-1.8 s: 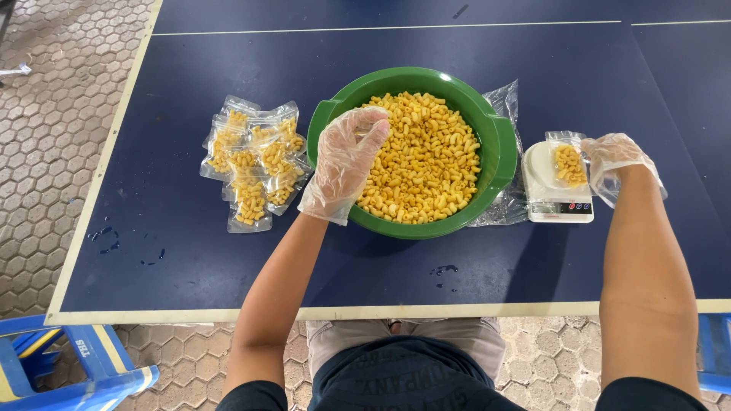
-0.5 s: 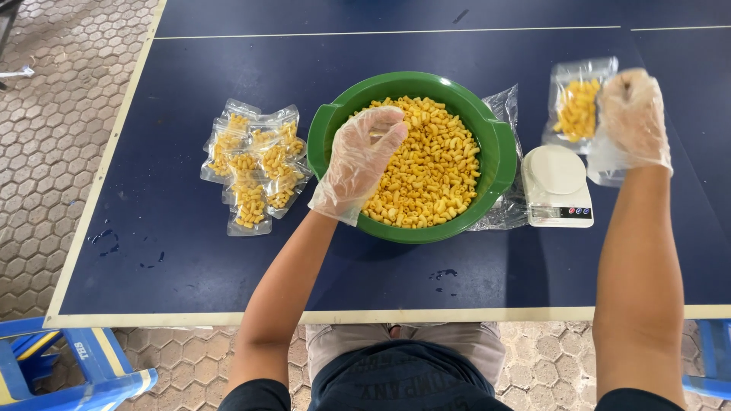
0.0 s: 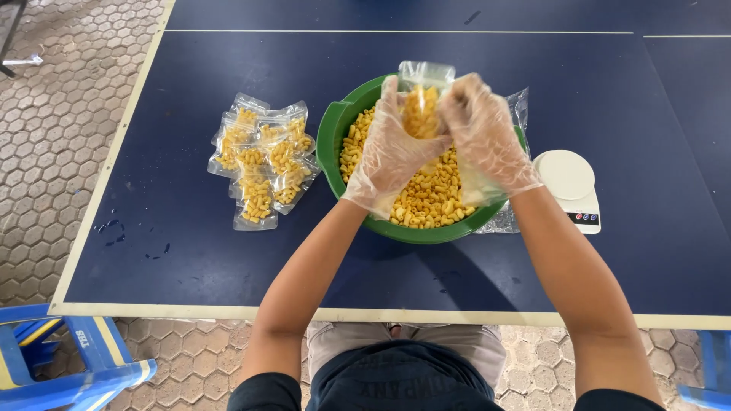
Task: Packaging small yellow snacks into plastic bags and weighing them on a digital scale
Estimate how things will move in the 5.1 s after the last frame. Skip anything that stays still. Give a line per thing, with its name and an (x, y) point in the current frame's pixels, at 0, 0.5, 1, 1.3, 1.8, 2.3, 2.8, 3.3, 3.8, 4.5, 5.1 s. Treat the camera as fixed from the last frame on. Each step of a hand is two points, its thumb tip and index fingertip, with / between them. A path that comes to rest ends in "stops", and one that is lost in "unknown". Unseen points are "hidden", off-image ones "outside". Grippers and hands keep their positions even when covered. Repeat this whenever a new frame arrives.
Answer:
clear zip bag of yellow snacks: (423, 108) (414, 122) (420, 141) (422, 147) (421, 149) (418, 148) (412, 137) (419, 126) (432, 133) (587, 165) (576, 172)
left hand: (454, 134)/(415, 82) (424, 142)/(401, 88) (422, 158)/(420, 98) (429, 161)/(426, 105) (426, 160)/(431, 117) (431, 150)/(428, 114) (425, 151)/(407, 102) (438, 141)/(395, 79) (414, 105)/(411, 96) (394, 124)/(393, 116) (393, 128)/(393, 118)
right hand: (447, 96)/(448, 110) (441, 100)/(435, 109) (435, 134)/(424, 132) (431, 142)/(422, 142) (423, 151)/(421, 148) (427, 149)/(418, 147) (454, 112)/(448, 118) (446, 117)/(440, 122) (461, 110)/(455, 121) (604, 143)/(598, 148) (604, 192)/(598, 149)

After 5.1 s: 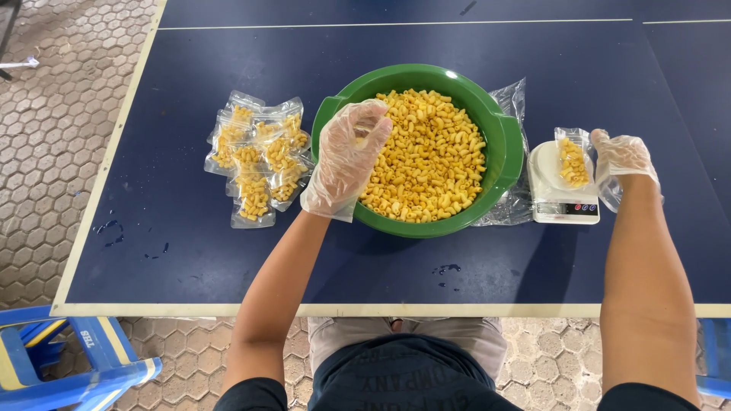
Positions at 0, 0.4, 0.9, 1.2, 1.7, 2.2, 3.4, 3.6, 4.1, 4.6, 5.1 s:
clear zip bag of yellow snacks: (573, 161) (573, 161) (573, 161) (573, 161) (573, 161) (571, 162) (418, 132) (411, 139) (415, 154) (420, 157) (413, 135)
left hand: (386, 120)/(386, 110) (387, 121)/(386, 110) (386, 121)/(387, 111) (387, 121)/(386, 111) (387, 120)/(387, 111) (394, 122)/(387, 109) (409, 119)/(416, 120) (408, 124)/(412, 121) (412, 130)/(420, 133) (417, 138)/(421, 137) (401, 120)/(413, 123)
right hand: (603, 181)/(596, 138) (578, 132)/(595, 149) (568, 136)/(591, 148) (567, 136)/(588, 148) (567, 133)/(604, 135) (563, 141)/(588, 140) (431, 107)/(449, 67) (432, 108)/(434, 102) (427, 133)/(424, 131) (439, 156)/(438, 155) (477, 82)/(466, 91)

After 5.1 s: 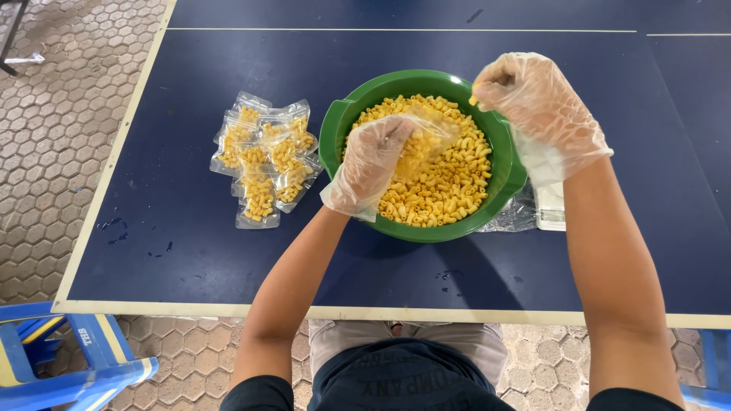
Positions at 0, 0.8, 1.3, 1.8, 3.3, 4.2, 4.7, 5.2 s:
clear zip bag of yellow snacks: (420, 142) (573, 96) (579, 173) (581, 173) (572, 110) (424, 150) (424, 160) (424, 168)
left hand: (409, 127)/(420, 130) (391, 119)/(395, 112) (384, 120)/(390, 115) (383, 118)/(389, 115) (419, 120)/(418, 111) (419, 116)/(422, 115) (416, 126)/(421, 128) (425, 138)/(423, 135)
right hand: (485, 91)/(474, 100) (593, 82)/(595, 101) (593, 162)/(588, 171) (589, 150)/(605, 162) (567, 93)/(594, 78) (421, 136)/(427, 120) (428, 141)/(429, 136) (420, 149)/(421, 141)

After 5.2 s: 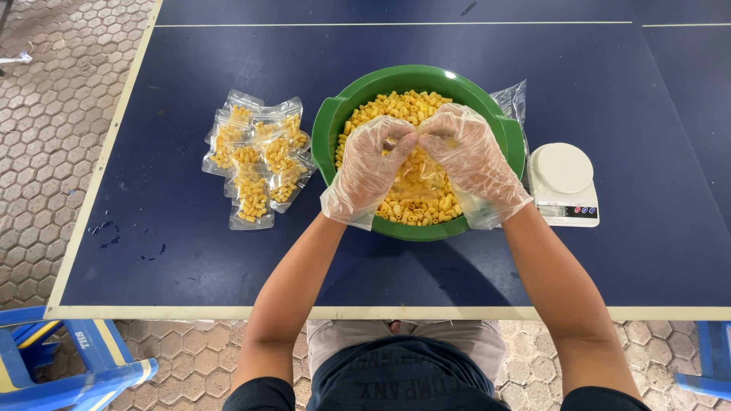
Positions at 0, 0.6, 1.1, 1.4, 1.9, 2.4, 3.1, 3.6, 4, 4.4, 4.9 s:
clear zip bag of yellow snacks: (418, 167) (418, 166) (410, 159) (410, 158) (402, 126) (345, 131) (264, 148) (265, 163) stops
left hand: (419, 135)/(417, 133) (413, 135)/(411, 134) (403, 130)/(405, 130) (396, 125)/(399, 128) (430, 167)/(376, 93) (357, 158)/(303, 86) (284, 150)/(230, 138) (361, 160)/(326, 137) (429, 196)/(415, 162) stops
right hand: (414, 146)/(414, 138) (425, 140)/(424, 131) (427, 135)/(429, 124) (427, 131)/(432, 126) (428, 105)/(428, 108) (414, 120)/(419, 117) (541, 141)/(536, 140) (527, 166)/(520, 159) (521, 163)/(513, 163) (523, 158)/(515, 157) (532, 188)/(524, 185)

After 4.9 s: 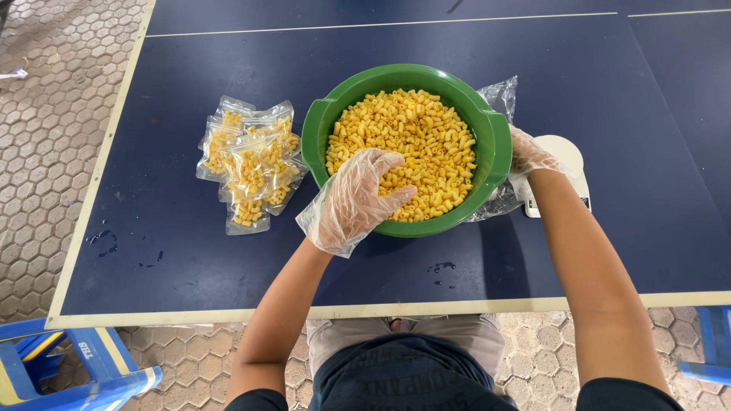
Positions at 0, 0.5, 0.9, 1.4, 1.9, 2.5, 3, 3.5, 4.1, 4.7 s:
empty clear zip bag: hidden hidden (527, 164) (568, 95) (436, 156) (407, 129) (396, 142) (406, 160) stops
left hand: (414, 192)/(404, 159) (413, 191)/(401, 162) (413, 193)/(399, 162) (430, 186)/(416, 145) (418, 160)/(421, 157) (445, 158)/(377, 81) (429, 157)/(386, 94) (437, 185)/(412, 121) (440, 200)/(419, 117) (435, 197)/(411, 108)
right hand: (522, 182)/(515, 179) (529, 136)/(520, 134) (537, 131)/(528, 128) (605, 77)/(608, 70) (436, 132)/(437, 126) (426, 143)/(435, 143) (415, 167)/(411, 151) (425, 147)/(412, 142) (421, 152)/(416, 156) (414, 158)/(411, 159)

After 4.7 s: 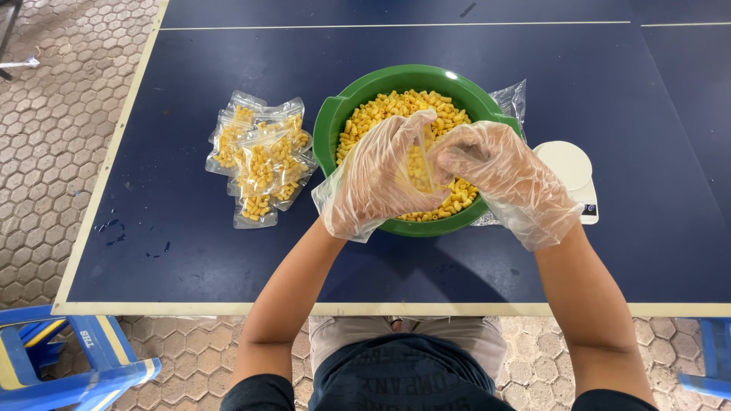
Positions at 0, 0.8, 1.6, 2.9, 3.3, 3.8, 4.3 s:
empty clear zip bag: (420, 163) (427, 164) (429, 170) (429, 114) (429, 119) (437, 131) (430, 147)
left hand: (447, 196)/(428, 105) (452, 202)/(439, 125) (446, 195)/(442, 130) (431, 164)/(424, 160) (415, 164)/(421, 149) (425, 165)/(416, 171) (454, 198)/(442, 120)
right hand: (429, 156)/(425, 157) (427, 153)/(423, 161) (435, 168)/(435, 178) (436, 146)/(445, 160) (431, 153)/(442, 166) (423, 146)/(438, 159) (438, 142)/(447, 163)

